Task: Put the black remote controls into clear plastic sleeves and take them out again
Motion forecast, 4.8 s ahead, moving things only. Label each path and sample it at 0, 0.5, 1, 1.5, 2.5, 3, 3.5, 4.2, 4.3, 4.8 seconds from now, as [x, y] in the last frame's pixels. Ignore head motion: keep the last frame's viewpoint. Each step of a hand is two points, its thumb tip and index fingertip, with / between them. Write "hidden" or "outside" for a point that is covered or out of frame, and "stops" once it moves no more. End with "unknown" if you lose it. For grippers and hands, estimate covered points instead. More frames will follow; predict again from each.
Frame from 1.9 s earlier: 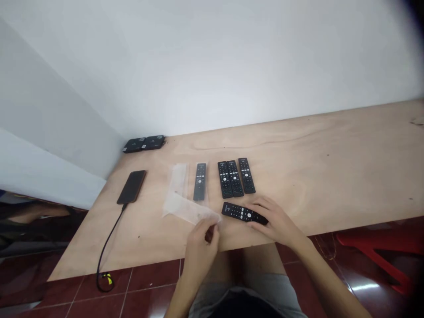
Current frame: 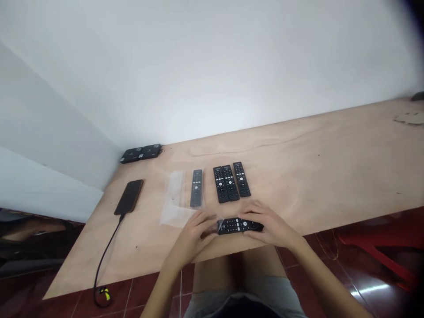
black remote control: [240, 226] [232, 229] [225, 232] [227, 230] [222, 232] [220, 232] [227, 231] [228, 216] [222, 217] [207, 195]
clear plastic sleeve: [189, 218] [186, 243] [192, 244] [197, 238] [222, 232] [224, 231] [231, 229] [230, 220] [225, 223] [208, 199]
left hand: [215, 232]/[220, 219] [225, 241]/[226, 221] [227, 239]/[230, 218] [214, 241]/[218, 219] [219, 240]/[232, 213] [223, 238]/[228, 212] [224, 240]/[227, 218] [200, 212]/[202, 205] stops
right hand: [244, 233]/[235, 217] [240, 235]/[229, 221] [234, 237]/[218, 210] [259, 219]/[251, 209] [247, 219]/[240, 212] [240, 220]/[246, 224] [250, 219]/[242, 210] [241, 235]/[230, 229] [234, 237]/[223, 225] [210, 218]/[204, 203]

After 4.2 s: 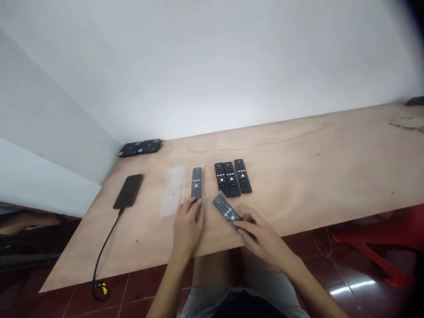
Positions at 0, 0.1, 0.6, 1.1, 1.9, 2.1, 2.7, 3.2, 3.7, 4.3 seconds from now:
black remote control: [229, 212] [224, 213] [209, 192] [210, 180] stops
black remote control: [221, 180] [221, 180] [221, 180] [221, 180] [220, 179] [220, 180] [243, 222] [228, 228] [227, 225] [227, 224]
clear plastic sleeve: [232, 216] [227, 218] [209, 195] [210, 185] stops
left hand: [202, 208]/[203, 201] [202, 209]/[204, 202] [202, 211]/[204, 202] [203, 209]/[206, 198] [204, 218]/[211, 218] [204, 218]/[211, 219] [220, 230]/[220, 212] [219, 238]/[222, 225] [209, 234]/[205, 240] [209, 235]/[205, 240]
right hand: [242, 231]/[231, 224] [235, 232]/[224, 221] [211, 213]/[205, 199] [213, 215]/[206, 202] [222, 212]/[214, 200] [219, 213]/[214, 198] [264, 229]/[255, 226] [251, 228]/[243, 226] [251, 229]/[249, 227] [251, 228]/[252, 229]

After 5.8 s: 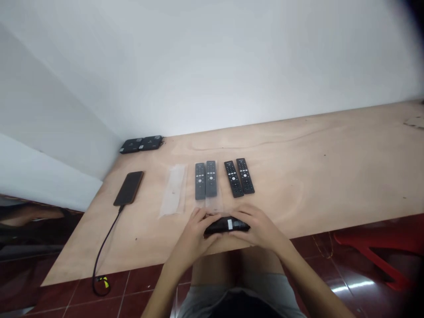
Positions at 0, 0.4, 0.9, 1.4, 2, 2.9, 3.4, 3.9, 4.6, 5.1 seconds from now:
black remote control: [227, 225] [227, 224] [228, 225] [229, 224] [228, 223] [227, 223] [239, 218] [244, 224] [248, 222] [247, 228]
clear plastic sleeve: hidden hidden hidden hidden hidden hidden [177, 191] [194, 214] [193, 219] [197, 215]
black battery cover: [213, 228] [201, 227] [200, 228] [192, 225] [205, 226] [212, 226] hidden hidden hidden hidden
left hand: [221, 232]/[225, 217] [209, 235]/[210, 218] [202, 238]/[202, 219] [189, 233]/[190, 215] [210, 234]/[213, 216] [201, 224]/[211, 211] [181, 219]/[183, 218] [219, 227]/[224, 222] [217, 223]/[223, 222] [222, 227]/[225, 222]
right hand: [231, 234]/[227, 215] [231, 232]/[227, 215] [232, 232]/[227, 215] [232, 232]/[227, 213] [232, 233]/[228, 215] [232, 231]/[226, 217] [245, 215]/[237, 211] [246, 219]/[244, 220] [251, 229]/[243, 213] [250, 236]/[242, 221]

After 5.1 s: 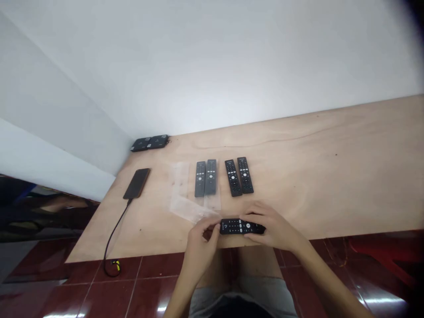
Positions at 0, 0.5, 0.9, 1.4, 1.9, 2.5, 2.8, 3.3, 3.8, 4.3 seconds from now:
black remote control: [242, 227] [242, 226] [234, 225] [228, 224] [207, 227] [210, 231] [237, 234] [248, 211] [225, 192] [220, 180]
clear plastic sleeve: [194, 211] [196, 208] [195, 216] [193, 223] [210, 225] [218, 231] [242, 237] [253, 216] [227, 200] [221, 187]
left hand: [218, 225]/[222, 220] [219, 233]/[226, 227] [224, 233]/[228, 215] [218, 235]/[221, 209] [224, 231]/[230, 211] [233, 240]/[237, 226] [238, 243]/[239, 228] [217, 221]/[220, 208] [220, 228]/[222, 212] [217, 224]/[216, 207]
right hand: [246, 235]/[238, 220] [246, 234]/[237, 220] [238, 234]/[228, 215] [232, 232]/[229, 204] [241, 218]/[233, 207] [247, 222]/[243, 212] [251, 234]/[248, 232] [268, 218]/[271, 220] [234, 207]/[236, 207] [230, 210]/[222, 208]

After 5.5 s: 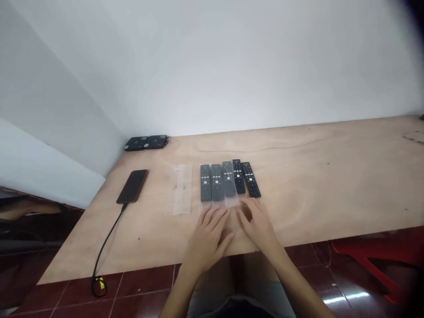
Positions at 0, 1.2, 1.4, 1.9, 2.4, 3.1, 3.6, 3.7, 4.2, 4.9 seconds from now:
black remote control: [238, 177] [238, 177] [239, 179] [257, 213] [240, 227] [229, 226] [230, 222] [233, 221] [234, 229] [236, 229]
left hand: [230, 233]/[232, 211] [224, 226]/[226, 216] [223, 225]/[226, 215] [222, 225]/[225, 220] [218, 235]/[224, 232] [205, 237]/[204, 237] [207, 221]/[206, 221] [211, 219]/[209, 221] [226, 227]/[223, 222] [220, 237]/[221, 221]
right hand: [240, 209]/[237, 201] [238, 207]/[233, 197] [239, 206]/[237, 192] [269, 237]/[263, 231] [261, 230]/[251, 227] [254, 229]/[247, 224] [253, 214]/[244, 207] [244, 223]/[241, 205] [237, 236]/[231, 217] [239, 236]/[233, 220]

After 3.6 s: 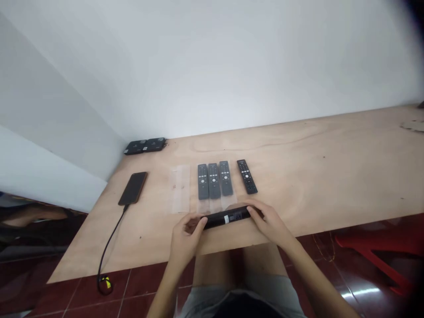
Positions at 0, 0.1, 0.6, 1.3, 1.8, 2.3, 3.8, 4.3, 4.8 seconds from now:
black remote control: [226, 217] [229, 216] [229, 224] [232, 224] [233, 221] [232, 224] [239, 217] [243, 226] [243, 225]
clear plastic sleeve: hidden hidden hidden hidden hidden hidden [188, 215] [184, 229] [185, 221]
black battery cover: [211, 221] [215, 220] [210, 227] [210, 227] [201, 221] [210, 228] hidden hidden hidden
left hand: [205, 218]/[205, 218] [209, 216]/[207, 218] [223, 222]/[221, 219] [218, 232]/[219, 217] [197, 226]/[198, 211] [217, 234]/[218, 219] [211, 228]/[214, 225] [216, 225]/[220, 221] [217, 233]/[221, 221]
right hand: [249, 210]/[241, 203] [241, 218]/[237, 201] [235, 231]/[228, 213] [236, 231]/[230, 216] [237, 227]/[231, 210] [236, 233]/[230, 215] [243, 227]/[237, 208] [248, 233]/[240, 220] [247, 233]/[239, 219]

